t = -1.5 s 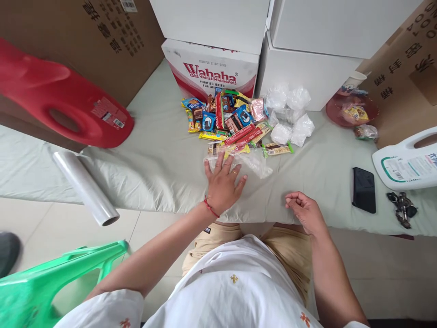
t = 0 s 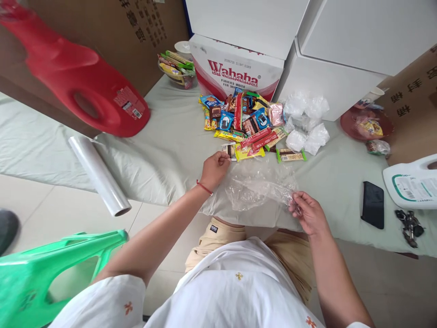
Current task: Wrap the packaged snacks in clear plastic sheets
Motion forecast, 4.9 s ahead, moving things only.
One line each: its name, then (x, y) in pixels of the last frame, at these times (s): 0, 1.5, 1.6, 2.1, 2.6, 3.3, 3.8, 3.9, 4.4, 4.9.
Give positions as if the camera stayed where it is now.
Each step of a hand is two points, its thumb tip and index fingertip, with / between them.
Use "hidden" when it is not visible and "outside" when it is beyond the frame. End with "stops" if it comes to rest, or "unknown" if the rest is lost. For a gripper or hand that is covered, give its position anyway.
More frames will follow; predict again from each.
clear plastic wrap sheet: (259, 187) (273, 191) (275, 192) (264, 194) (256, 199) stops
long red snack packet: (258, 140) (258, 140) (258, 140) (258, 140) (258, 140) (256, 141) (252, 192) stops
left hand: (231, 159)/(230, 160) (251, 178)/(259, 174) (252, 176)/(259, 174) (250, 187)/(255, 175) (241, 185)/(246, 172) (241, 185)/(244, 171) (238, 183)/(244, 170) (237, 182)/(243, 169) (237, 182)/(243, 169) (237, 181)/(240, 166)
right hand: (292, 194)/(293, 196) (253, 220)/(248, 220) (246, 227)/(242, 226) (272, 211)/(272, 195) (272, 147)/(264, 138) (263, 139)/(260, 135) (262, 194)/(260, 187) (260, 195)/(257, 187) (257, 195)/(257, 191) (259, 193)/(255, 185)

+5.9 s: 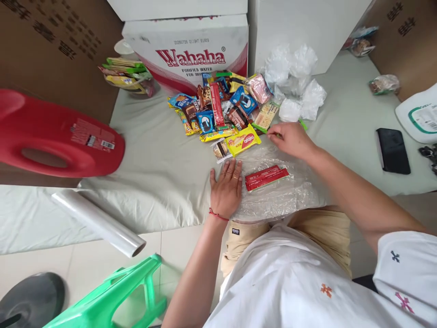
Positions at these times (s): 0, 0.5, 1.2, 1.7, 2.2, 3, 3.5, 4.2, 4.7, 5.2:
clear plastic wrap sheet: (272, 191) (272, 191) (272, 191) (272, 191) (271, 183) (272, 193) (278, 187) (265, 183) (267, 183) (263, 185)
long red snack packet: (266, 178) (266, 178) (266, 178) (266, 178) (266, 178) (266, 178) (273, 181) (262, 186) (265, 186) (254, 190)
long red snack packet: (216, 104) (216, 99) (261, 176) (264, 174) (264, 174) (264, 174) (267, 173) (258, 178) (261, 177) (250, 181)
left hand: (240, 178)/(242, 161) (241, 178)/(243, 164) (238, 178)/(240, 161) (234, 173)/(218, 156) (230, 169)/(231, 167) (221, 206)/(236, 201) (259, 199)/(270, 197) (240, 189)/(237, 186) (241, 188)/(237, 188) (246, 184)/(235, 189)
right hand: (270, 136)/(266, 137) (212, 106)/(224, 104) (276, 185)/(268, 181) (264, 154)/(258, 137) (270, 152)/(271, 153) (295, 211)/(289, 204) (295, 196)/(287, 199) (267, 166)/(265, 169) (277, 164)/(272, 162) (258, 185)/(249, 179)

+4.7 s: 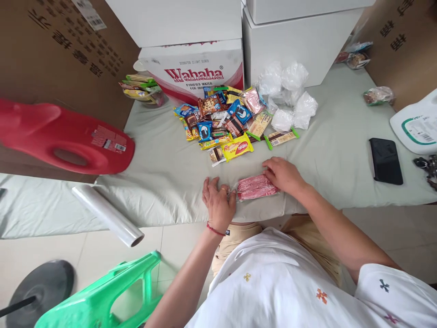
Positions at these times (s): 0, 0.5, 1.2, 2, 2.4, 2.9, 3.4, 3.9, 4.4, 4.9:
long red snack packet: (256, 190) (244, 193) (262, 190) (260, 193) (262, 195) (255, 189) (252, 190) (259, 189) stops
long red snack packet: (253, 182) (242, 185) (258, 179) (253, 182) (255, 184) (246, 181) (245, 181) (251, 181) stops
left hand: (232, 191)/(229, 191) (234, 188)/(225, 192) (251, 188)/(251, 188) (256, 193)/(250, 185) (261, 191)/(254, 193) (256, 186)/(254, 186) (249, 182)/(250, 183) (252, 182)/(254, 185) (250, 180)/(253, 186) (252, 183)/(253, 186)
right hand: (266, 170)/(263, 168) (247, 189)/(240, 183) (274, 177)/(275, 170) (280, 173)/(273, 159) (264, 167)/(262, 169) (254, 195)/(247, 181) (254, 198)/(245, 184) (258, 181)/(259, 184) (263, 181)/(260, 189) (263, 182)/(264, 191)

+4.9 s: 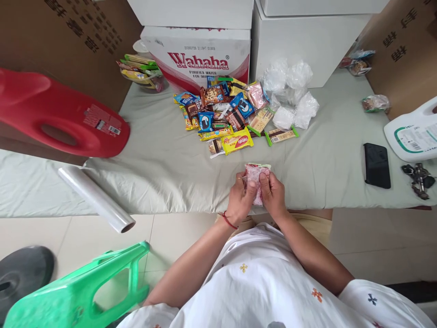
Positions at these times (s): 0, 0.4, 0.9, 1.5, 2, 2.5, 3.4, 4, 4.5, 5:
clear plastic wrap sheet: (257, 181) (254, 182) (254, 182) (256, 181) (258, 184) (256, 183) (268, 181) (332, 136) (349, 81) (349, 81)
long red snack packet: (258, 184) (255, 185) (254, 185) (260, 183) (263, 184) (261, 184) (274, 179) hidden hidden hidden
long red snack packet: (252, 176) (249, 175) (249, 176) (254, 174) (257, 178) (254, 174) (271, 174) hidden hidden hidden
left hand: (251, 176)/(251, 180) (248, 174)/(248, 181) (245, 171)/(247, 182) (255, 174)/(253, 182) (250, 171)/(257, 184) (255, 174)/(256, 183) (269, 172)/(268, 184) (228, 186)/(226, 192) (189, 182)/(180, 193) (141, 89)/(134, 75)
right hand: (261, 176)/(262, 185) (257, 178)/(257, 185) (259, 178)/(257, 185) (264, 176)/(262, 185) (272, 175)/(265, 185) (268, 175)/(264, 184) (269, 187)/(267, 169) (349, 118)/(351, 124) (294, 153)/(292, 150) (296, 158)/(292, 152)

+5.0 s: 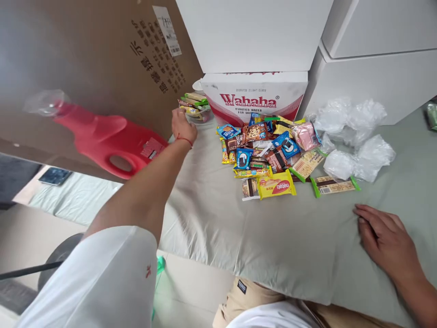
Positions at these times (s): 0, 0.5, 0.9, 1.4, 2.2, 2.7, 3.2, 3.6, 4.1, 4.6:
clear plastic bowl: (197, 113) (197, 113) (197, 111) (215, 162) (237, 112) (302, 133) outside outside outside outside
bunch of assorted snack packets: (194, 105) (194, 105) (195, 105) (210, 153) (271, 134) (266, 141) (262, 148) stops
left hand: (192, 123)/(189, 111) (201, 132)/(198, 119) (207, 122)/(203, 116) (208, 181)/(206, 177) (238, 136)/(239, 133) (269, 143)/(285, 141) (317, 240)/(317, 238) (254, 231)/(252, 228) (244, 232)/(234, 246) unknown
right hand: (359, 223)/(352, 212) (362, 222)/(354, 212) (363, 221)/(355, 212) (367, 221)/(354, 213) (374, 221)/(359, 215) (397, 233)/(397, 208) outside outside outside (386, 152)/(390, 149)

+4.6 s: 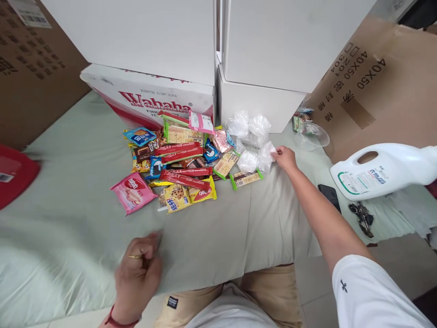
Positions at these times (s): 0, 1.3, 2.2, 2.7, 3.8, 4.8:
crumpled plastic wad: (267, 156) (275, 151) stops
folded clear plastic sheet: (248, 161) (250, 164) (228, 187) (229, 192) (234, 192) (230, 188)
right hand: (275, 150)/(277, 149) (247, 166)/(248, 168) (229, 190)/(231, 193) (277, 155)/(280, 161) (242, 192)/(240, 195) (241, 198)/(244, 184)

